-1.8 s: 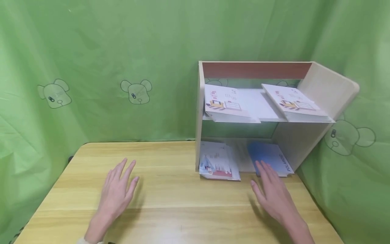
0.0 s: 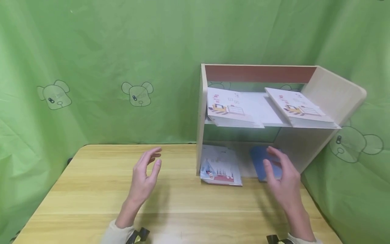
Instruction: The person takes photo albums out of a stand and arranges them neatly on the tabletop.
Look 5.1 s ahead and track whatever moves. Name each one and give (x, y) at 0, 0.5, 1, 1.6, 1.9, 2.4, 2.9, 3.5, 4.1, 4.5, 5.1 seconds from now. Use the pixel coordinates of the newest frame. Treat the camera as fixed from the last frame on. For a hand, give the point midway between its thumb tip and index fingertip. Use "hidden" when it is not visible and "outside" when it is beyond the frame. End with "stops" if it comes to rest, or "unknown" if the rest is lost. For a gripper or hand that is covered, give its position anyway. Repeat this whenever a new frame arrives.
left hand: (171, 154) (184, 151) (195, 146) (200, 138) (203, 134) (209, 127) (215, 120) (219, 116) (221, 113) (220, 115) (219, 123)
right hand: (276, 154) (277, 150) (276, 143) (276, 137) (276, 133) (276, 127) (275, 123) (269, 120) (264, 118) (263, 121) (263, 129)

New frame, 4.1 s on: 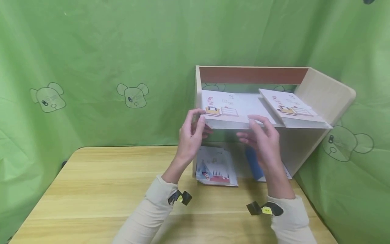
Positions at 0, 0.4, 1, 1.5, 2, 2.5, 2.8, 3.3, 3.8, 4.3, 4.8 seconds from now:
stack of white illustrated photo albums: (224, 108) (224, 110) (224, 113) (227, 117) (231, 124) (231, 129) (230, 132) (229, 137) (229, 140) (227, 144) (222, 143)
left hand: (215, 114) (214, 116) (214, 124) (214, 134) (216, 137) (217, 141) (217, 141) (216, 145) (217, 149) (214, 151) (209, 150)
right hand: (258, 119) (257, 121) (257, 130) (257, 137) (259, 139) (262, 139) (260, 141) (260, 144) (260, 147) (258, 150) (254, 151)

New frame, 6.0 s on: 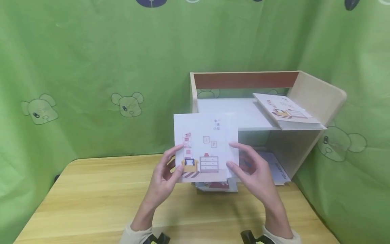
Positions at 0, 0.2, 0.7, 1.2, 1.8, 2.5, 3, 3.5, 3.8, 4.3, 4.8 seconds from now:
stack of white illustrated photo albums: (206, 147) (204, 147) (196, 145) (183, 144) (172, 144) (157, 142) (142, 143) (125, 144) (117, 144) (108, 144) (101, 144)
left hand: (193, 156) (191, 156) (183, 155) (170, 154) (159, 154) (141, 151) (127, 152) (110, 153) (103, 153) (95, 153) (87, 153)
right hand: (238, 154) (238, 153) (229, 152) (216, 151) (205, 152) (188, 150) (174, 149) (159, 150) (152, 149) (143, 149) (136, 149)

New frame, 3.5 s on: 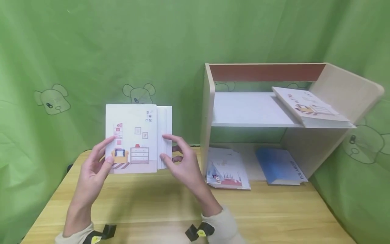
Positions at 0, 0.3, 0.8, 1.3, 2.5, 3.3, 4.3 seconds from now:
stack of white illustrated photo albums: (138, 138) (130, 138) (121, 138) (113, 138) (114, 142) (116, 150) (118, 158)
left hand: (123, 147) (116, 147) (107, 146) (99, 146) (102, 148) (107, 155) (110, 161)
right hand: (173, 145) (166, 144) (156, 144) (149, 144) (145, 148) (146, 155) (146, 162)

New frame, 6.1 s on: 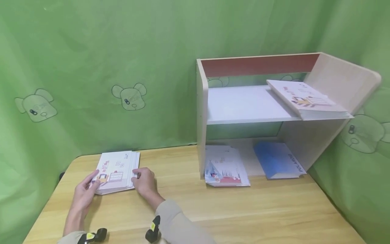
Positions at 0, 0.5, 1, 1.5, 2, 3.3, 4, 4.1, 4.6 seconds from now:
left hand: (109, 173) (111, 175) (110, 175) (103, 171) (111, 164) (137, 152) (153, 151) (155, 151) (173, 151)
right hand: (144, 174) (144, 175) (144, 176) (146, 169) (151, 164) (179, 157) (203, 152) (207, 151) (229, 149)

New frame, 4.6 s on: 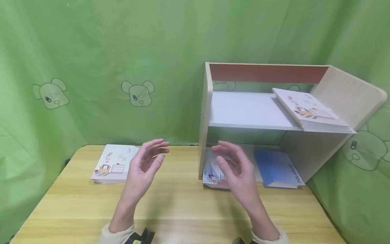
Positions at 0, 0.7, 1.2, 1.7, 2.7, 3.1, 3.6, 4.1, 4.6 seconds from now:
left hand: (173, 148) (206, 149) (231, 144) (257, 143) (287, 132) (300, 127) (304, 119) (308, 114) (311, 114)
right hand: (227, 151) (263, 149) (288, 147) (318, 152) (351, 145) (355, 141) (362, 135) (362, 128) (358, 125)

